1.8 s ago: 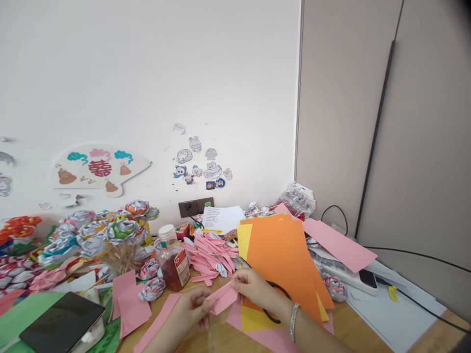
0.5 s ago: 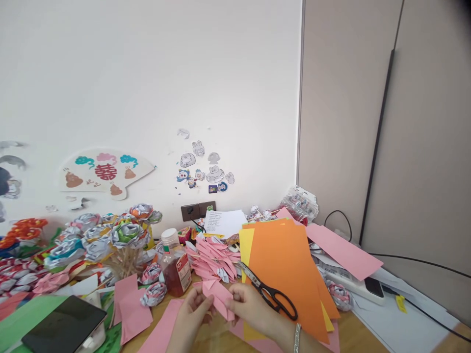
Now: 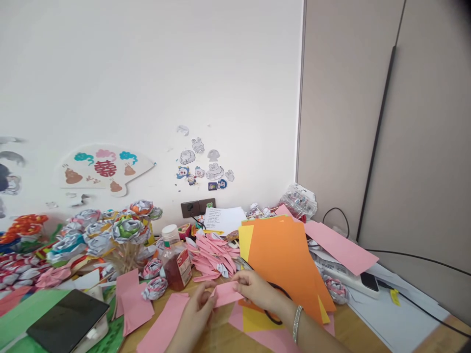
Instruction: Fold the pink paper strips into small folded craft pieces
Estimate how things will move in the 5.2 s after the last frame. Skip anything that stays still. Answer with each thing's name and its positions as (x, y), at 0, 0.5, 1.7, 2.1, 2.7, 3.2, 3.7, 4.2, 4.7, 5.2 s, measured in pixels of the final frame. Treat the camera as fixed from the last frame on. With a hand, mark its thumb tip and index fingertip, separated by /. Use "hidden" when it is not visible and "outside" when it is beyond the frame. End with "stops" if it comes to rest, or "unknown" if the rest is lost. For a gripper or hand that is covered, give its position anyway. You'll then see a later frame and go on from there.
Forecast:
left hand: (219, 290)/(217, 287) (220, 287)/(217, 292) (218, 289)/(217, 289) (219, 285)/(217, 290) (223, 293)/(222, 296) (224, 292)/(223, 299) (226, 294)/(225, 303) (224, 291)/(230, 300) (219, 288)/(229, 296) (217, 291)/(220, 289)
right hand: (233, 286)/(232, 289) (232, 281)/(231, 285) (231, 285)/(228, 284) (234, 287)/(224, 287) (228, 293)/(226, 296) (229, 293)/(227, 296) (227, 295)/(228, 300) (232, 289)/(228, 295) (233, 288)/(226, 290) (230, 294)/(222, 292)

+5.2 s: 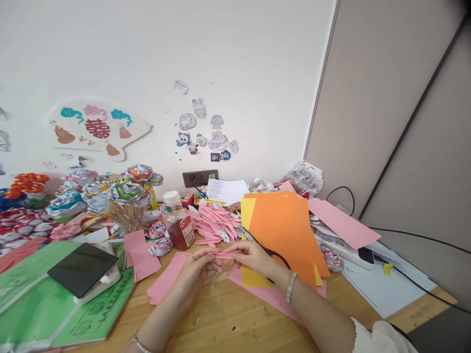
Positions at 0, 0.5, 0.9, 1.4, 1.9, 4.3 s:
pink paper strip: (224, 256) (225, 255) (223, 254) (214, 250) (216, 256) hidden
left hand: (218, 254)/(221, 252) (221, 251)/(220, 240) (216, 249)/(215, 237) (214, 245)/(214, 265) (211, 247)/(215, 264) unknown
right hand: (230, 256)/(223, 254) (229, 255)/(226, 251) (230, 257)/(231, 260) (223, 262)/(225, 262) (223, 260)/(227, 271) (230, 241)/(230, 247)

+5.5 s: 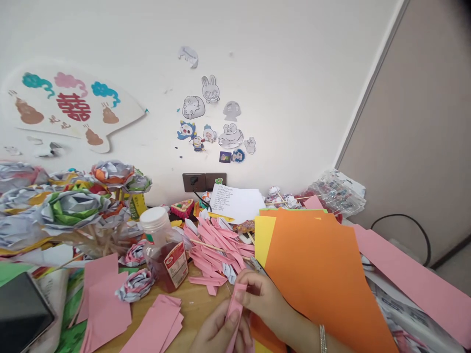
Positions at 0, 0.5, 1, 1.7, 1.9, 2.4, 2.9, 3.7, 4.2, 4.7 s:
pink paper strip: (235, 314) (238, 320) (237, 322) (240, 304) (245, 293) (241, 306) (233, 312) (231, 332) (235, 335) (233, 336)
left hand: (241, 304)/(252, 325) (247, 308)/(255, 338) (246, 306)/(248, 341) (247, 310)/(236, 334) (256, 328)/(240, 339) (253, 320)/(245, 344) (252, 320)/(250, 312) (240, 308)/(236, 328) (241, 310)/(237, 336) (238, 308)/(236, 322)
right hand: (235, 292)/(240, 297) (236, 286)/(245, 297) (240, 281)/(235, 306) (245, 274)/(238, 295) (253, 261)/(247, 282) (248, 270)/(244, 293) (240, 292)/(229, 290) (244, 284)/(233, 305) (233, 305)/(236, 310) (233, 301)/(233, 301)

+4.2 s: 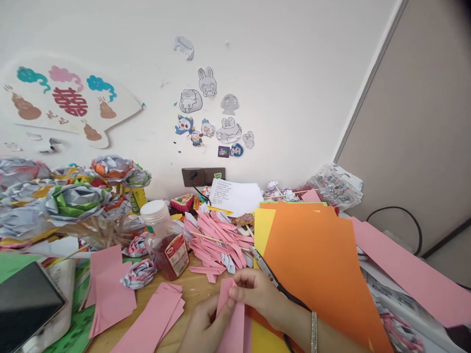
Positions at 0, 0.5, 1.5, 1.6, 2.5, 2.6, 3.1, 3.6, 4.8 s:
pink paper strip: (233, 318) (231, 318) (227, 321) (226, 320) (225, 325) (227, 324) (228, 324) (238, 327) (244, 331)
left hand: (238, 296)/(235, 319) (235, 294)/(234, 306) (232, 294)/(231, 307) (229, 292)/(227, 308) (230, 293)/(228, 310) (231, 293)/(229, 309) (233, 291)/(236, 303) unknown
right hand: (231, 291)/(233, 296) (231, 288)/(231, 288) (233, 284)/(235, 293) (232, 285)/(233, 294) (233, 291)/(250, 305) (234, 289)/(252, 301) (235, 282)/(245, 300) (242, 297)/(247, 302) (239, 297)/(247, 303)

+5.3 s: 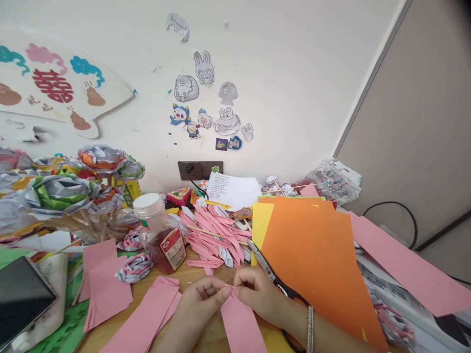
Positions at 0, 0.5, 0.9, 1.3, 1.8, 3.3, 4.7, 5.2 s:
pink paper strip: (241, 324) (244, 324) (240, 328) (241, 320) (233, 316) (222, 308) (219, 314) (233, 321)
left hand: (236, 289)/(228, 298) (239, 298)/(226, 297) (241, 305)/(229, 276) (236, 290)/(228, 299) (233, 282)/(226, 304) (226, 284)/(224, 291) (223, 277)/(220, 292) (231, 285)/(229, 290)
right hand: (234, 290)/(243, 298) (232, 291)/(243, 297) (233, 291)/(240, 302) (233, 277)/(241, 288) (230, 277)/(240, 290) (232, 272)/(236, 292) (226, 291)/(238, 297) (228, 288)/(241, 297)

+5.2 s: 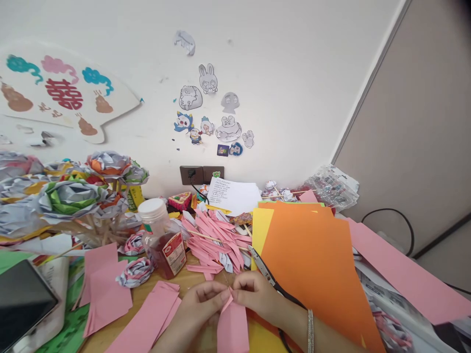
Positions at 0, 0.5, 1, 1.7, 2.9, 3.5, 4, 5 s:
left hand: (232, 290)/(229, 296) (236, 298)/(232, 300) (236, 297)/(233, 302) (232, 294)/(228, 308) (229, 288)/(222, 303) (229, 286)/(222, 302) (230, 288)/(224, 304) (231, 288)/(225, 300)
right hand: (229, 293)/(241, 303) (231, 303)/(241, 307) (231, 309)/(243, 308) (228, 316)/(239, 312) (229, 299)/(248, 303) (229, 296)/(240, 306) (230, 293)/(245, 305) (226, 299)/(243, 303)

